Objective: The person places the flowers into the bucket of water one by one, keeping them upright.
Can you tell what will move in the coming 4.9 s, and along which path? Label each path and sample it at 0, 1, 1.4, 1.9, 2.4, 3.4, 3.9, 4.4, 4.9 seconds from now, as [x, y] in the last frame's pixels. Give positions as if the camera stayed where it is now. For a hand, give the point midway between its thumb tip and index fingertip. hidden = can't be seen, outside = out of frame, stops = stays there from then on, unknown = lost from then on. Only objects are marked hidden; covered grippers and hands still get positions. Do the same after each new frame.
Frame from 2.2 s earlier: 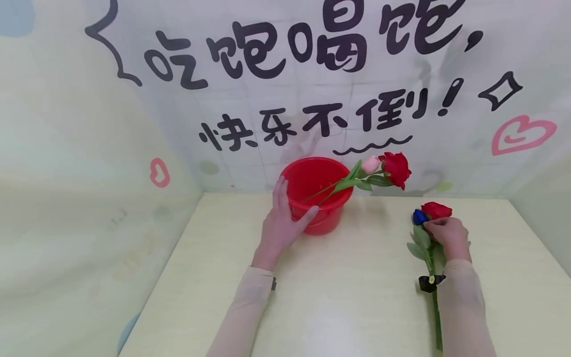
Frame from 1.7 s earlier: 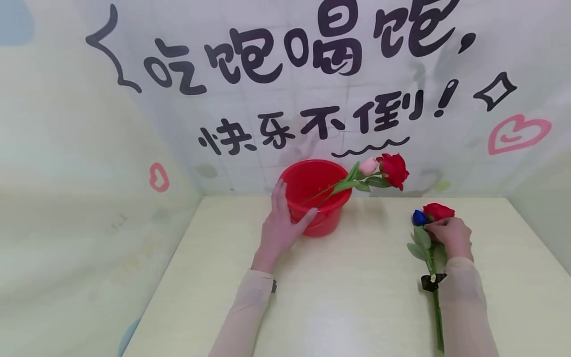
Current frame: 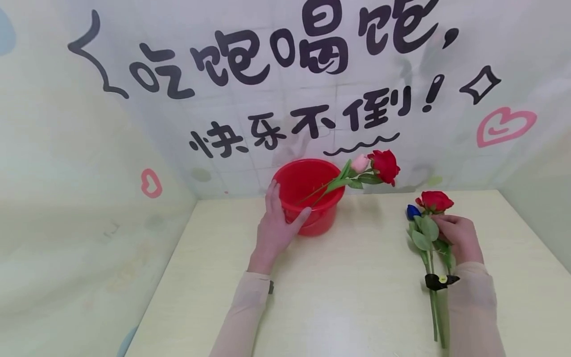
red rose: [430, 231] [439, 222] [443, 209] [450, 188] [443, 165] [452, 141] [456, 136] [422, 146] [388, 161]
right hand: [424, 217] [429, 203] [433, 192] [443, 174] [440, 149] [460, 127] [471, 119] [436, 135] [392, 150]

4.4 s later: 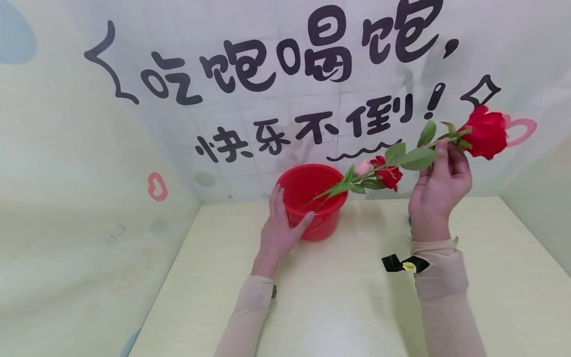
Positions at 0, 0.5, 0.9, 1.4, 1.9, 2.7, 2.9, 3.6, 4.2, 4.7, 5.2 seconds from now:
red rose: [424, 152] [390, 166] [382, 170] [378, 173] [371, 178] [362, 181] stops
right hand: [438, 141] [394, 155] [386, 161] [381, 165] [375, 169] [365, 175] [364, 176] [361, 179] [362, 180] [371, 186] [379, 194]

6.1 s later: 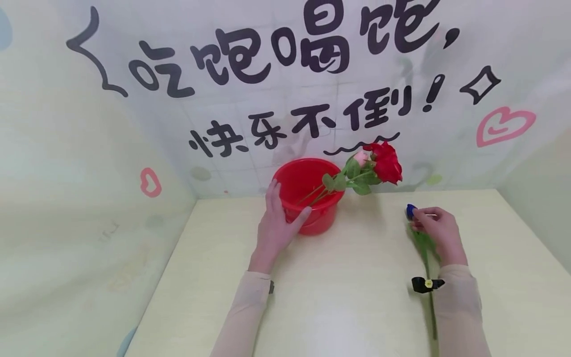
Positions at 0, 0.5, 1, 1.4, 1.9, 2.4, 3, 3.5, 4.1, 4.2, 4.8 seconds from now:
blue tulip: [423, 253] [423, 253] [423, 253] [423, 253] [421, 250] [422, 251] [423, 246] [427, 243] [428, 234] [429, 233] [432, 226]
right hand: [404, 211] [412, 220] [413, 219] [408, 222] [406, 220] [407, 223] [408, 216] [409, 211] [417, 201] [418, 200] [429, 193]

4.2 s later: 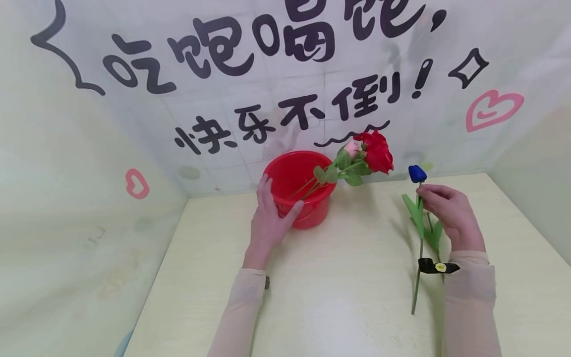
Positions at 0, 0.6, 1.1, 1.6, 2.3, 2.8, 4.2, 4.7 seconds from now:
blue tulip: [420, 223] [423, 216] [426, 207] [428, 196] [439, 150] [420, 138] [357, 160] [345, 167]
right hand: [410, 190] [420, 182] [433, 176] [443, 161] [463, 119] [447, 109] [374, 135] [359, 150]

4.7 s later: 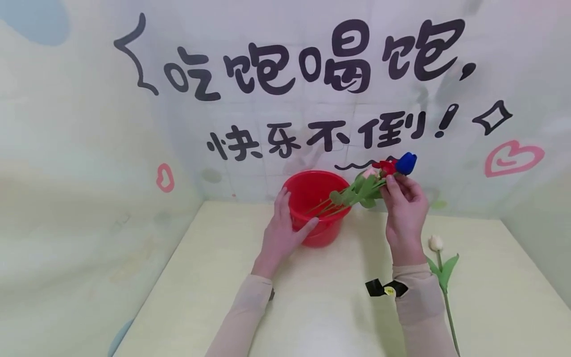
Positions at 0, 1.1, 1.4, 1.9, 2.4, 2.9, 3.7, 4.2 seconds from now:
blue tulip: [367, 189] [357, 195] [357, 195] [355, 194] [353, 196] [352, 197] stops
right hand: [382, 175] [370, 185] [368, 186] [365, 187] [363, 190] [361, 193] [360, 211] [376, 219]

